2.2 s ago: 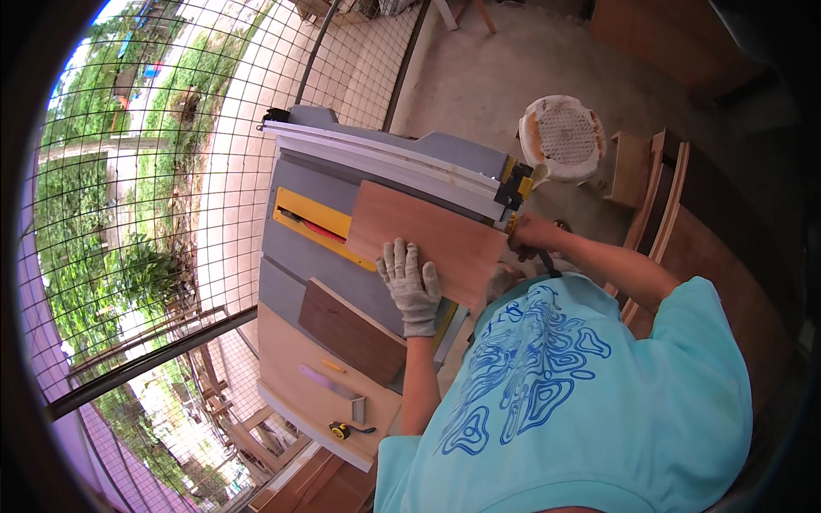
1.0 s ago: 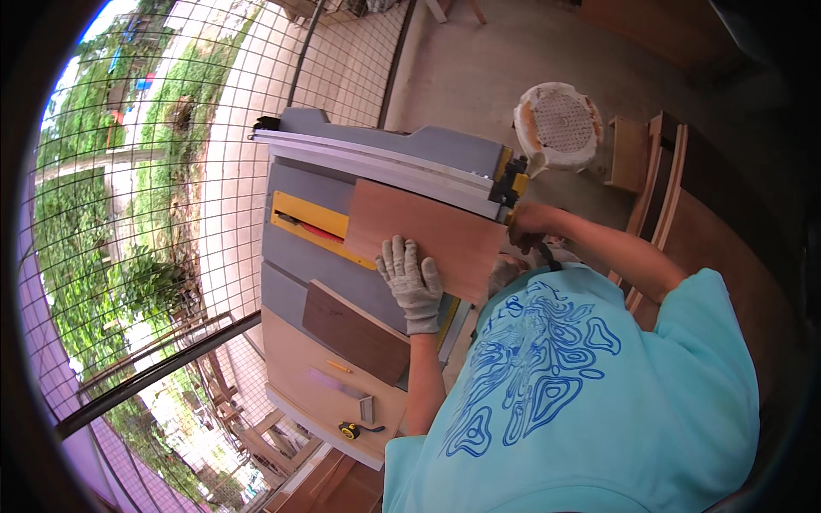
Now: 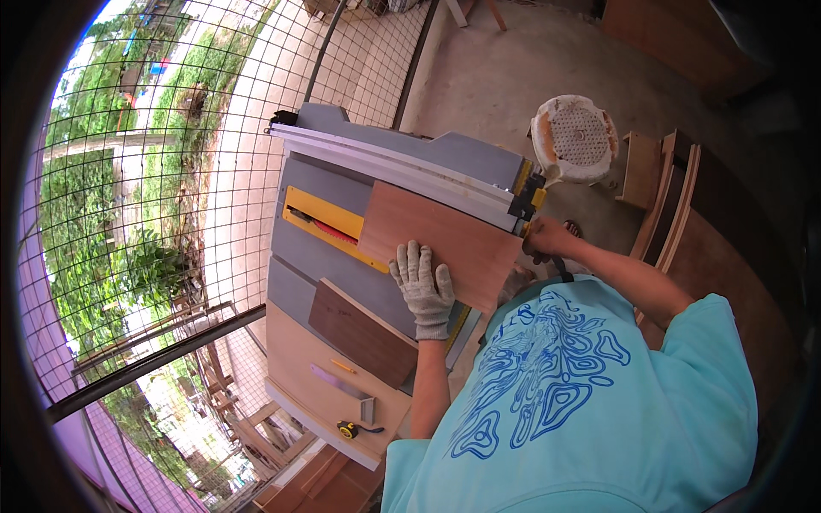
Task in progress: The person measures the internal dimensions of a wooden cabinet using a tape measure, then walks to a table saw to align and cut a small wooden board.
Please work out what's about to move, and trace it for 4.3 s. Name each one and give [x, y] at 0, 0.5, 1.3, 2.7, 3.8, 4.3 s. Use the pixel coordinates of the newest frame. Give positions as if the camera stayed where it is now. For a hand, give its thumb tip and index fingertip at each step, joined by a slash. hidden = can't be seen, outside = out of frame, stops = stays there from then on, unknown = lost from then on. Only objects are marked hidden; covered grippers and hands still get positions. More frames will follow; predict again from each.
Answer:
light reddish plywood board: [440, 242] [440, 244] hidden [431, 241] [450, 230] [457, 229]
aluminium table saw rip fence: [400, 164] [398, 168] [399, 169] [404, 156] [475, 76] [472, 53]
right hand: [527, 248]/[531, 250] [525, 244]/[529, 249] [525, 245]/[529, 249] [529, 241]/[536, 243] [570, 232]/[581, 226] [565, 232]/[577, 226]

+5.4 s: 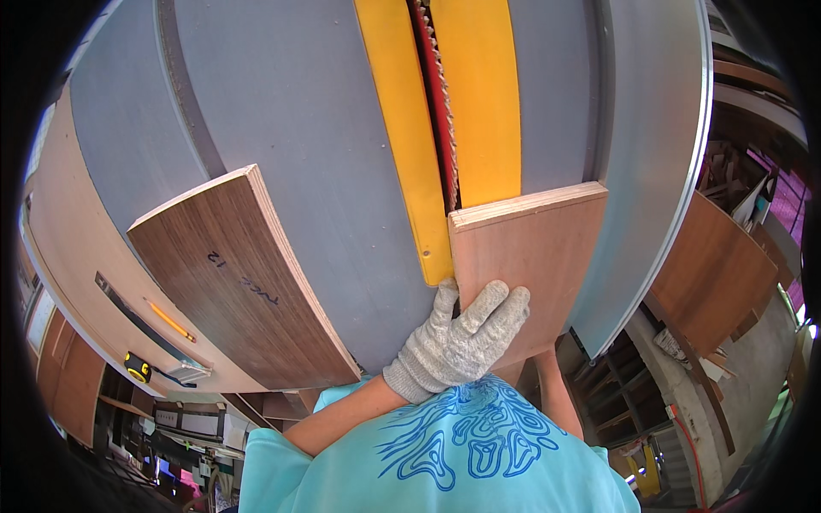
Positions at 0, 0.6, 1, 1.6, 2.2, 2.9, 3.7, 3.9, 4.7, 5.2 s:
aluminium table saw rip fence: [654, 135] [651, 133] [632, 135] [605, 191] [609, 197] [605, 183] [601, 178] [573, 138] [613, 161] [614, 162]
left hand: [492, 336]/[509, 315] [494, 333]/[512, 315] [491, 331]/[506, 310] [499, 340]/[516, 309] [499, 342]/[517, 311] [495, 328]/[513, 303] [458, 345]/[481, 311] stops
right hand: [523, 305]/[526, 298] [522, 305]/[525, 297] [517, 301]/[521, 291] [532, 302]/[540, 293] [539, 309]/[548, 300] [526, 314]/[536, 304] [522, 313]/[533, 303] stops

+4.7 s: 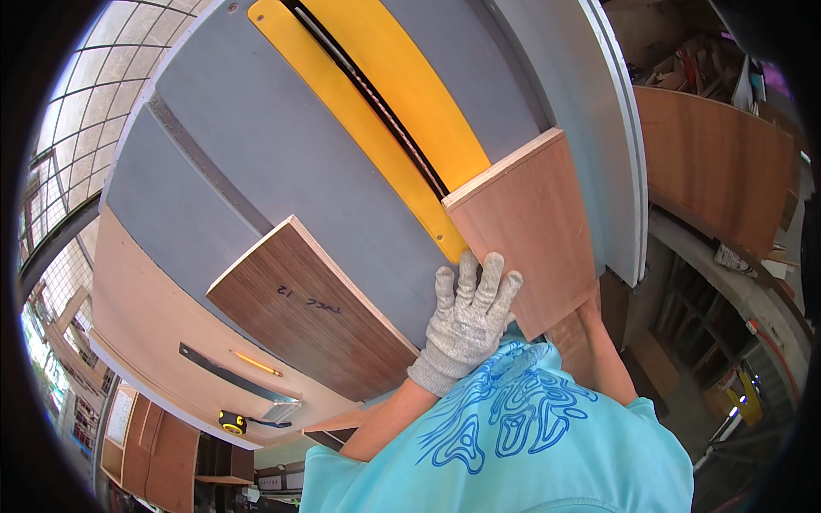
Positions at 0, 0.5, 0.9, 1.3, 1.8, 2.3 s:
light reddish plywood board: [530, 231] [530, 232] [530, 230] [526, 234] [518, 236] [500, 237]
aluminium table saw rip fence: [593, 103] [593, 103] [590, 95] [543, 77] [498, 83] [520, 114]
left hand: [508, 319]/[513, 276] [508, 320]/[512, 278] [508, 319]/[513, 277] [491, 305]/[505, 266] [468, 290]/[493, 257] [461, 287]/[482, 253]
right hand: [562, 275]/[570, 260] [562, 274]/[570, 259] [562, 273]/[571, 256] [554, 264]/[564, 247] [539, 255]/[543, 255] [539, 251]/[536, 248]

